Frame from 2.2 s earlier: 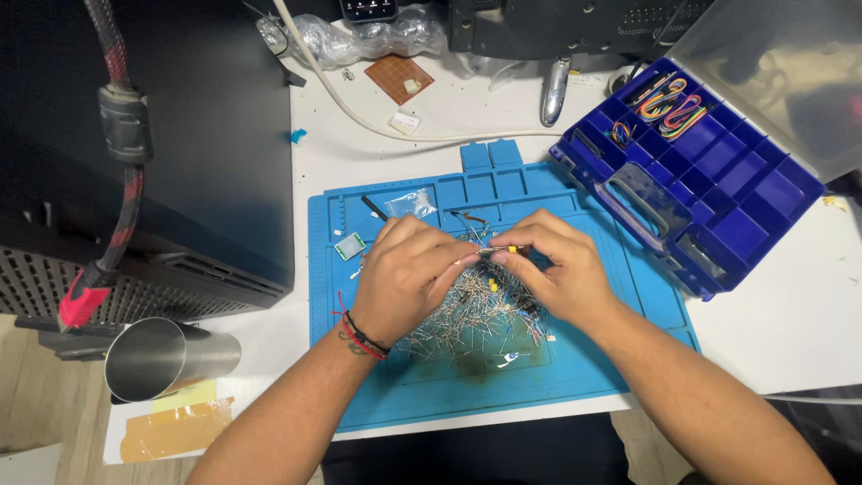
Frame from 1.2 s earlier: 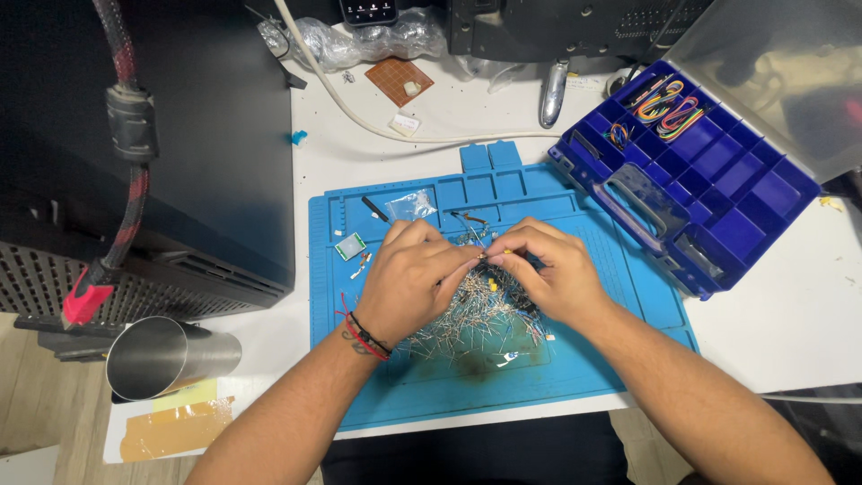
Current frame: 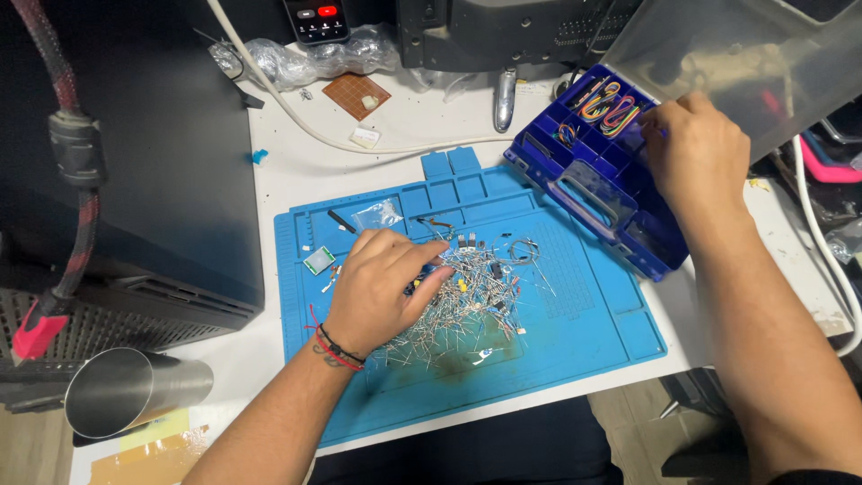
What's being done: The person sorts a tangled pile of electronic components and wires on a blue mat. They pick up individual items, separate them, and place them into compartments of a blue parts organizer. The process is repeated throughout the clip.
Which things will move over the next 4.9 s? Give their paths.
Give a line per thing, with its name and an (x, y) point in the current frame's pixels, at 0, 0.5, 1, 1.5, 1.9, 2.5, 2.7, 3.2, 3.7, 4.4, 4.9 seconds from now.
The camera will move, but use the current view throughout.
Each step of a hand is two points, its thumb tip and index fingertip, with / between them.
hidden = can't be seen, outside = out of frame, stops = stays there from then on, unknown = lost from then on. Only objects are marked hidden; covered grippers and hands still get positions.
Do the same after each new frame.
yellow LED bunch: (544, 199) (589, 166) (631, 135) stops
yellow LED bunch: (454, 286) (454, 286) (454, 286) (436, 276) (443, 271) (439, 252) (425, 229) (449, 251) stops
left hand: (449, 270)/(445, 249) (424, 249)/(430, 236) (409, 302)/(417, 274) (427, 282)/(423, 282) (437, 282)/(429, 283) (429, 263)/(436, 256) (414, 241)/(422, 235) (439, 262)/(446, 251) (436, 262)/(440, 258) (436, 259)/(443, 252) (439, 262)/(448, 253)
right hand: (650, 129)/(647, 120) (612, 151)/(594, 133) (459, 246)/(449, 244) (452, 285)/(450, 275) (449, 285)/(443, 273) (472, 246)/(468, 243) (468, 260)/(462, 242) (460, 258)/(455, 250) (459, 254)/(453, 257) (459, 254)/(453, 246) (461, 247)/(457, 249)

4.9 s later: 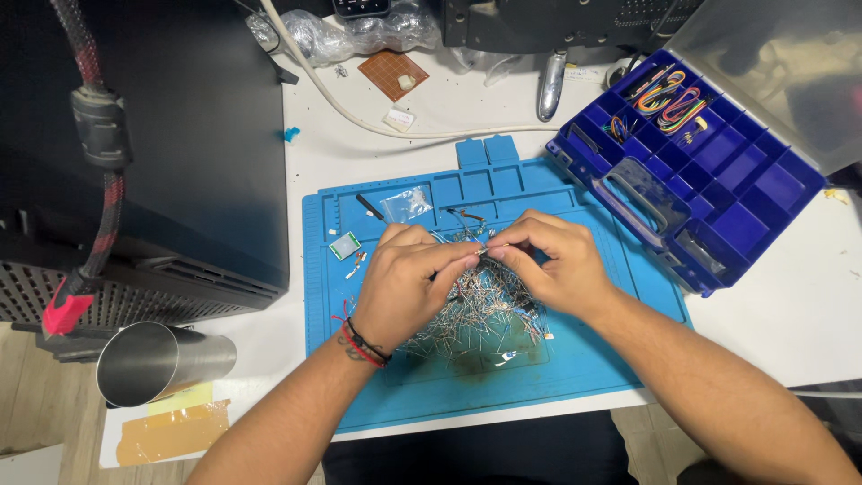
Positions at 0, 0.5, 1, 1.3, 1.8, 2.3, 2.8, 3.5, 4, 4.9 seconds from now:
yellow LED bunch: (483, 251) (484, 253) (488, 258) (586, 164) (717, 125) (697, 128) stops
left hand: (468, 258)/(478, 250) (466, 259)/(478, 250) (476, 265)/(483, 249) (483, 270)/(477, 239) (480, 263)/(476, 246) (475, 260)/(472, 246) (426, 220)/(434, 204) (401, 220)/(419, 210) (426, 234)/(442, 201) (462, 256)/(468, 252)
right hand: (492, 244)/(488, 245) (491, 249)/(485, 247) (493, 256)/(489, 253) (606, 167)/(620, 169) (719, 122)/(738, 114) (766, 102)/(762, 92) (735, 126)/(735, 109) (492, 234)/(480, 205) (475, 256)/(460, 238) (494, 243)/(485, 240)

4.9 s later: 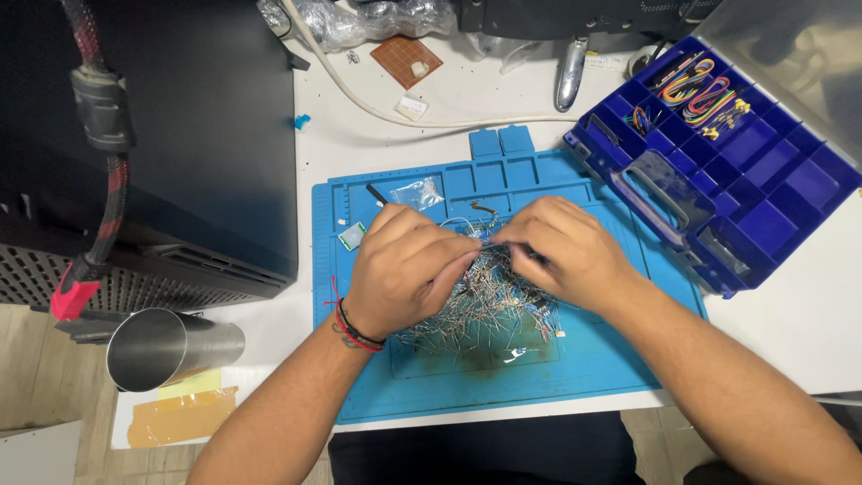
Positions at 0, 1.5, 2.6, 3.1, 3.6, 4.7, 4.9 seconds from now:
white jumper wire: (469, 229) (483, 251) (478, 269) (494, 251) (507, 232) (499, 220) (483, 228)
left hand: (474, 251)/(480, 247) (475, 252)/(481, 240) (468, 247)/(489, 235) (480, 261)/(492, 239) (496, 274)/(496, 235) (437, 213)/(396, 260) (407, 194)/(375, 252)
right hand: (507, 238)/(497, 234) (510, 237)/(503, 225) (549, 204)/(524, 199) (502, 252)/(505, 248) (548, 223)/(543, 230) (551, 216)/(565, 221) (545, 228)/(558, 238)

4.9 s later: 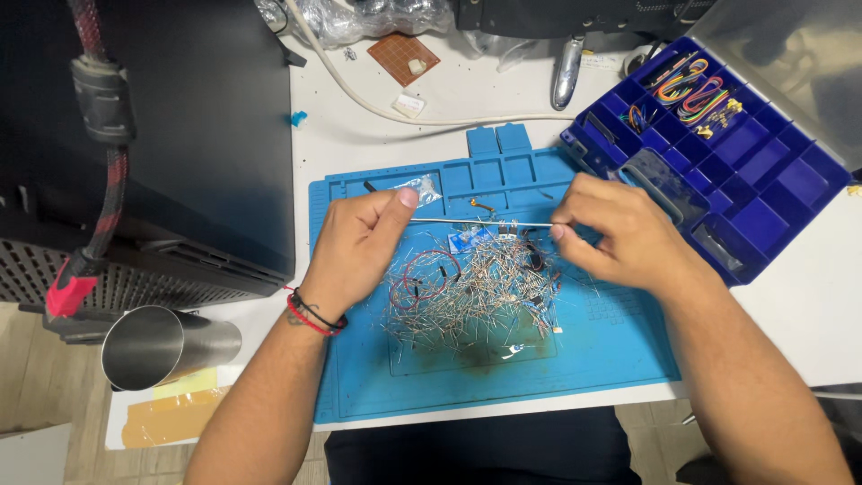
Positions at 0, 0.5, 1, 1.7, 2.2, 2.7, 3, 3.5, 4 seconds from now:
white jumper wire: (485, 222) (489, 252) (517, 290) stops
thin dark jumper wire: hidden hidden (488, 253) (503, 232) (499, 220) (476, 234) (514, 247) (533, 231) (488, 242)
left hand: (408, 189)/(376, 248) (430, 244)/(404, 265) (464, 264)/(425, 259) (481, 245)/(487, 246) (452, 260)/(474, 248) (438, 204)/(444, 183) (470, 236)/(485, 225) (506, 292)/(524, 284) (470, 235)/(481, 215)
right hand: (544, 224)/(557, 234) (539, 242)/(553, 242) (535, 236)/(537, 213) (531, 222)/(519, 222) (519, 213)/(519, 212) (503, 292)/(516, 294) (545, 268)/(535, 269) (551, 193)/(542, 192) (496, 257)/(495, 258)

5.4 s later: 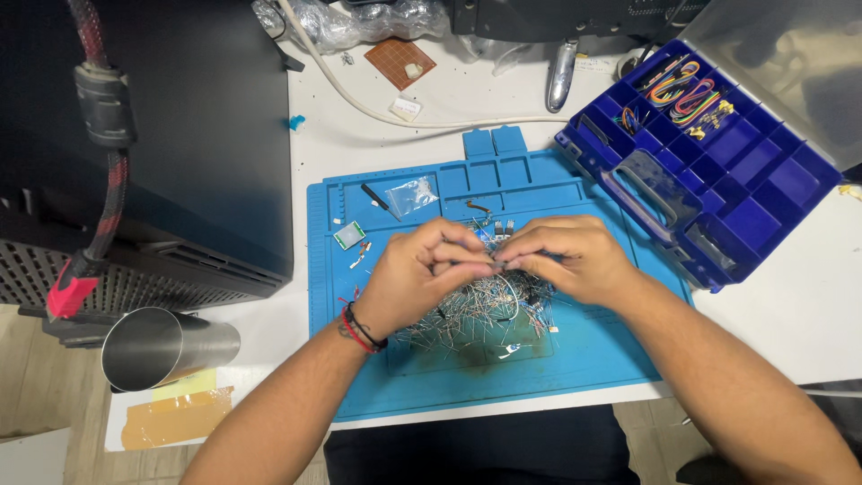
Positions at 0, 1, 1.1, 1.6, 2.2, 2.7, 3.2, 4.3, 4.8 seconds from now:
thin dark jumper wire: (496, 263) (493, 246) (493, 244) (485, 257) (654, 101) hidden hidden hidden hidden
left hand: (490, 269)/(487, 247) (476, 250)/(493, 241) (478, 250)/(495, 241) (478, 262)/(468, 243) (484, 260)/(477, 241) (485, 263)/(478, 252) (475, 253)/(470, 245) (447, 227)/(446, 236) (451, 231)/(451, 237)
right hand: (505, 256)/(498, 262) (500, 249)/(498, 241) (500, 247)/(497, 239) (497, 262)/(486, 248) (674, 104)/(663, 93) (658, 125)/(625, 117) (631, 121)/(627, 116) (627, 125)/(631, 124) (624, 126)/(629, 123)

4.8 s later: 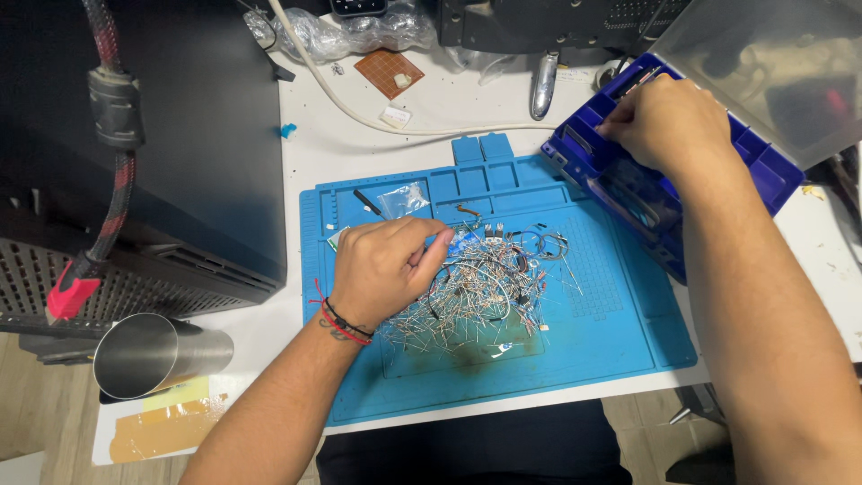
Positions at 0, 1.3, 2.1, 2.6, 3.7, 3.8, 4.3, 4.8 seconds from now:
red jumper wire: hidden (438, 244) (453, 221) (491, 199) (453, 212) (443, 221) (478, 235) (509, 221)
left hand: (444, 232)/(444, 239) (436, 243)/(423, 259) (440, 226)/(436, 219) (437, 228)/(444, 217) (415, 237)/(431, 230) (392, 211)/(402, 194) (434, 216)/(450, 206) (478, 270)/(493, 263)
right hand: (605, 133)/(609, 130) (467, 250)/(461, 231) (480, 238)/(476, 231) (534, 178)/(534, 169) (483, 213)/(486, 212) (474, 238)/(474, 238) (512, 236)/(509, 249) (535, 179)/(536, 181)

